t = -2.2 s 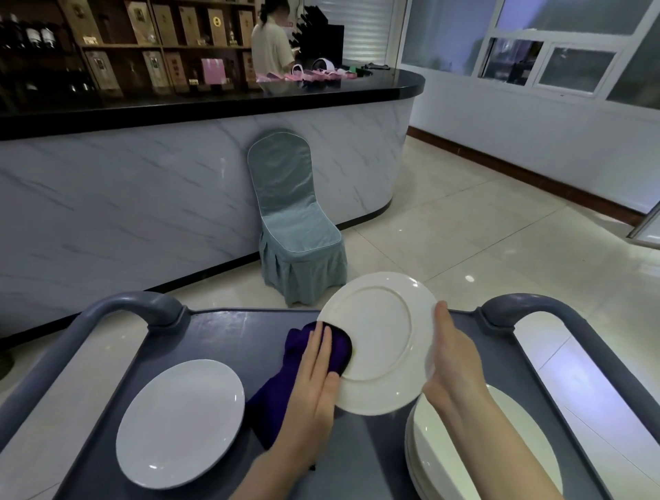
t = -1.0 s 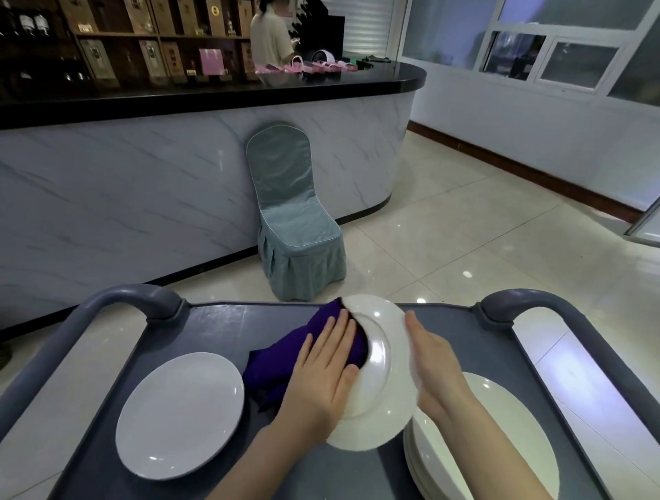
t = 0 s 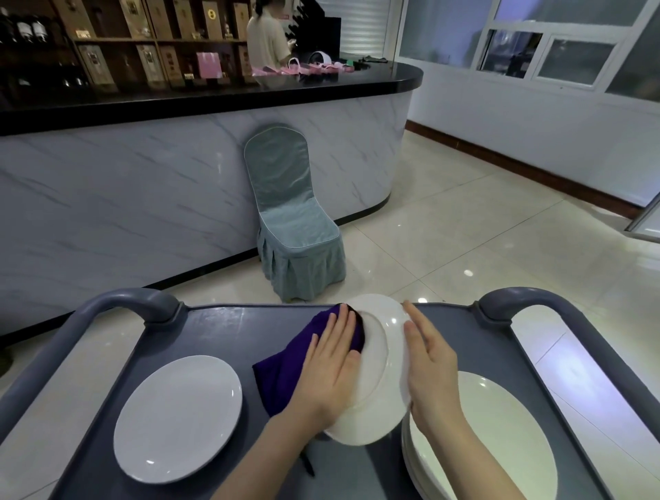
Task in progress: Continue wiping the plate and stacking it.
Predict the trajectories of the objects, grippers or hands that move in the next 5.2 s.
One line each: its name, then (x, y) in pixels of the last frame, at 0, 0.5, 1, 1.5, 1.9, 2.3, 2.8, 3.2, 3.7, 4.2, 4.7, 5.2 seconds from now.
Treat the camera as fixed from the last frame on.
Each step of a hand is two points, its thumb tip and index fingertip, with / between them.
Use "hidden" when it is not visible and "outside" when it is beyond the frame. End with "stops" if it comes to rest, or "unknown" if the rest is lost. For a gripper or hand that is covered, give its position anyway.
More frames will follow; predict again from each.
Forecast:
white round plate: (364, 369) (368, 370) (301, 349) (212, 393) (177, 412) stops
purple and grey cloth: (302, 359) (303, 367) (299, 429) (307, 395) (307, 395) (307, 395) (307, 395) (307, 395) (307, 395) (307, 395) (307, 395) (297, 396)
white round plate: (484, 443) (484, 443) (484, 443) (484, 443) (484, 443) (484, 443) (484, 443) (484, 443) (512, 457) (461, 433) (406, 409) (402, 408)
left hand: (351, 347)/(351, 310) (362, 354)/(356, 314) (265, 330)/(274, 334) (156, 408)/(157, 388) (117, 449)/(129, 426) (120, 446)/(125, 424) (257, 404)/(263, 397) (418, 427)/(399, 390) (424, 445)/(422, 407) (378, 429)/(374, 390) (315, 386)/(320, 372) (322, 399)/(325, 396)
right hand: (408, 321)/(405, 299) (404, 322)/(399, 298) (286, 390)/(268, 358) (260, 381)/(258, 373) (227, 404)/(224, 394) (227, 403)/(230, 392) (322, 383)/(316, 374) (496, 437)/(501, 403) (527, 469)/(528, 412) (471, 427)/(474, 381) (444, 404)/(443, 375) (455, 413)/(458, 383)

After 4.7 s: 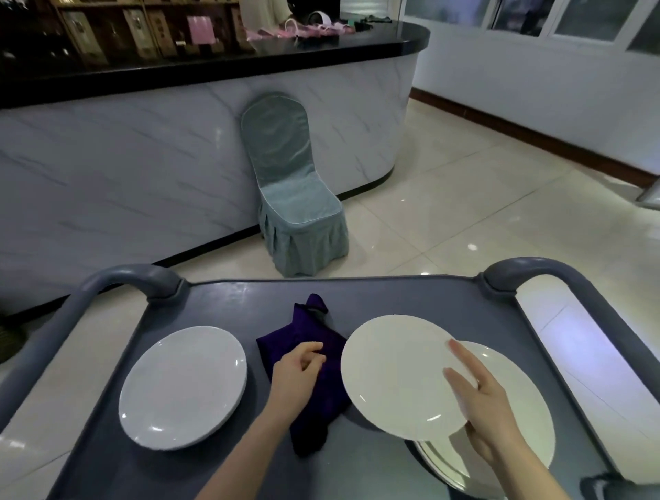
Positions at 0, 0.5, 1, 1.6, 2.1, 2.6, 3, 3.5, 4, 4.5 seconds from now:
purple and grey cloth: (309, 369) (300, 366) (288, 396) (298, 385) (320, 375) (313, 365) (326, 381) (329, 376) (316, 380) (312, 377)
white round plate: (408, 377) (422, 390) (406, 378) (402, 373) (370, 345) (373, 339) (351, 352) (346, 347) (366, 343) (375, 333)
left hand: (317, 357)/(322, 344) (325, 369)/(328, 366) (303, 382)/(301, 394) (319, 331)/(327, 326) (355, 394)/(374, 384) (336, 348)/(345, 319) (356, 340)/(370, 309) (375, 353)/(383, 313) (363, 385)/(375, 344) (338, 350)/(340, 312)
right hand: (447, 372)/(446, 344) (457, 381)/(461, 352) (440, 364)/(440, 335) (442, 350)/(435, 324) (414, 321)/(407, 298) (424, 313)/(424, 288) (401, 324)/(400, 298) (398, 318)/(397, 294) (418, 314)/(419, 289) (425, 305)/(428, 280)

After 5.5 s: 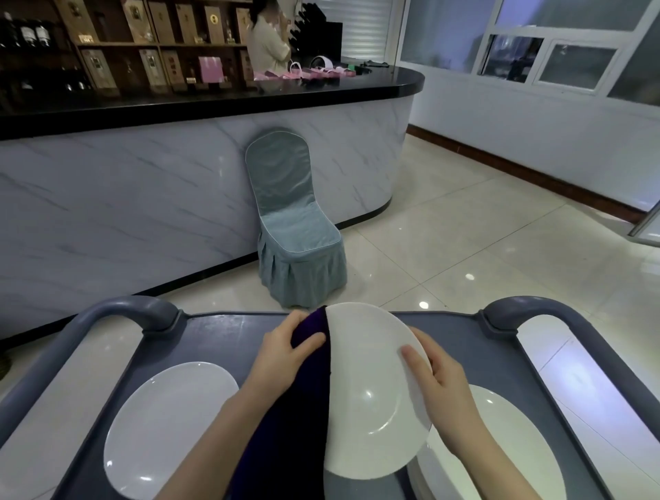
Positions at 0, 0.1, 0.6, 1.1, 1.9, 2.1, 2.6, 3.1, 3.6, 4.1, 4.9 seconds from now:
purple and grey cloth: (291, 412) (296, 414) (291, 425) (297, 435) (303, 436) (280, 424) (276, 440) (283, 444) (304, 433) (270, 427) (276, 428)
white round plate: (363, 391) (363, 406) (361, 394) (366, 377) (345, 353) (364, 389) (358, 400) (362, 398) (351, 353) (358, 385) (358, 385)
left hand: (322, 332)/(322, 328) (339, 338)/(333, 334) (311, 347)/(308, 356) (305, 361)/(311, 372) (283, 337)/(290, 344) (310, 330)/(314, 337) (306, 343)/(309, 350) (304, 352)/(308, 362) (293, 354)/(300, 356) (306, 328)/(311, 332) (298, 339)/(307, 341)
right hand: (403, 346)/(388, 328) (388, 348)/(372, 332) (408, 354)/(394, 338) (416, 339)/(402, 323) (399, 346)/(410, 325) (382, 342)/(372, 311) (393, 358)/(381, 332) (398, 356)/(386, 330) (405, 337)/(408, 312) (367, 328)/(358, 292) (378, 331)/(370, 301)

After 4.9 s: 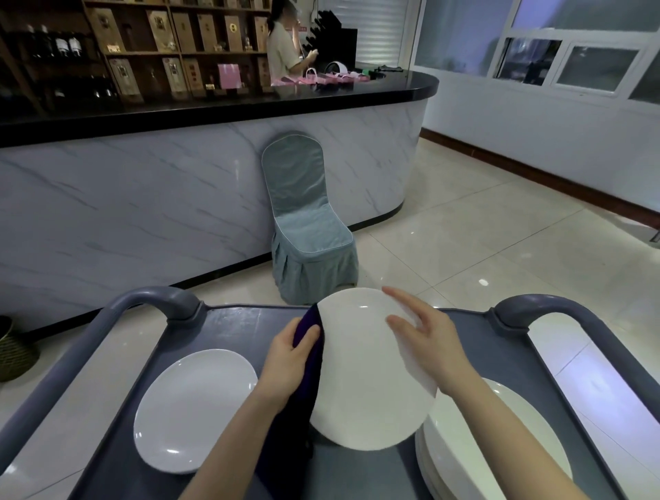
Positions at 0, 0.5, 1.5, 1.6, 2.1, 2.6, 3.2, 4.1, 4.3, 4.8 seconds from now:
purple and grey cloth: (292, 407) (291, 406) (284, 399) (287, 399) (291, 400) (296, 403) (274, 402) (320, 353) (311, 354) (324, 345)
white round plate: (369, 369) (364, 389) (362, 382) (358, 359) (358, 356) (339, 333) (343, 336) (363, 345) (355, 346) (358, 366)
left hand: (313, 326)/(322, 328) (318, 330)/(322, 337) (323, 324)/(328, 326) (305, 319)/(313, 319) (308, 321)/(312, 319) (295, 348)/(295, 350) (283, 316)/(295, 327) (348, 310)/(349, 274) (372, 336)/(376, 295) (368, 328)/(373, 292)
right hand: (389, 318)/(381, 289) (385, 335)/(379, 306) (368, 309)/(365, 321) (390, 298)/(384, 313) (374, 296)/(373, 292) (397, 319)/(386, 313) (357, 382)/(334, 363) (379, 312)/(380, 282) (383, 314)/(380, 283) (381, 329)/(378, 299)

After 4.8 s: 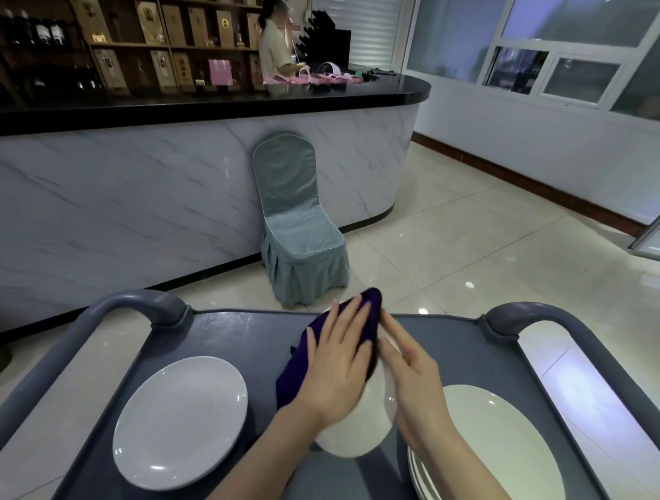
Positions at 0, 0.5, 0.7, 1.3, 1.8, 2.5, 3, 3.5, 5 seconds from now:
purple and grey cloth: (318, 356) (310, 371) (314, 383) (291, 415) (297, 424) (311, 416) (297, 420) (306, 415) (291, 429)
white round plate: (353, 378) (369, 393) (372, 385) (378, 343) (387, 336) (371, 358) (374, 367) (371, 362) (261, 358)
left hand: (364, 338)/(369, 301) (350, 355)/(353, 313) (347, 346)/(353, 306) (339, 386)/(328, 338) (349, 398)/(345, 353) (391, 406)/(400, 355) (350, 381)/(351, 344) (372, 387)/(372, 345) (224, 363)/(218, 340)
right hand: (377, 340)/(374, 309) (402, 347)/(397, 319) (409, 334)/(406, 310) (428, 319)/(435, 297) (439, 320)/(450, 301) (409, 334)/(412, 308) (410, 332)/(413, 306) (406, 329)/(411, 304) (240, 402)/(231, 365)

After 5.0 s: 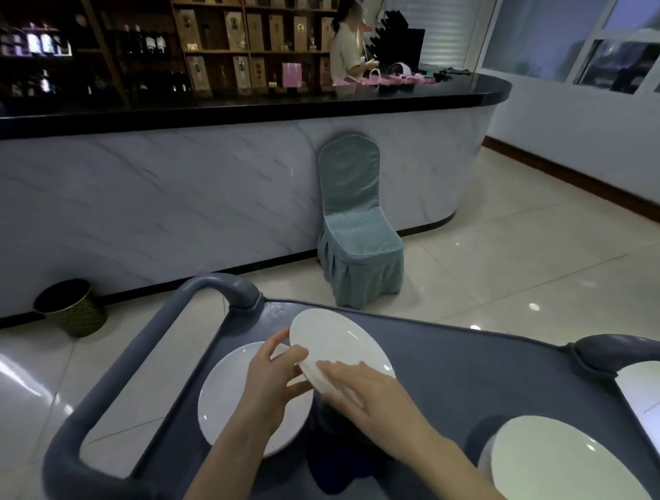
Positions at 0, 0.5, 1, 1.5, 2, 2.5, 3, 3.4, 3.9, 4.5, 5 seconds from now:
purple and grey cloth: (345, 454) (345, 454) (345, 454) (345, 454) (345, 454) (345, 454) (345, 454) (345, 454) (345, 454) (346, 427) (370, 408)
white round plate: (341, 354) (275, 378) (257, 395) stops
white round plate: (569, 469) (569, 469) (569, 469) (569, 469) (569, 469) (569, 469) outside (518, 462) (466, 434) (443, 439) (437, 418)
left hand: (305, 353)/(300, 329) (227, 384)/(224, 360) (201, 405)/(209, 387) (201, 408)/(204, 395) (340, 406)/(350, 403) (518, 481)/(507, 454) (502, 479)/(504, 450) (468, 448)/(466, 419) (351, 390)/(354, 373) (353, 370)/(349, 366) (395, 328)/(389, 331)
right hand: (324, 393)/(315, 355) (324, 388)/(323, 363) (308, 391)/(304, 373) (310, 390)/(306, 373) (397, 390)/(391, 385) outside/(627, 471) outside/(641, 483) (597, 485)/(592, 442) (534, 434)/(531, 410) (508, 426)/(499, 401) (500, 400)/(486, 392)

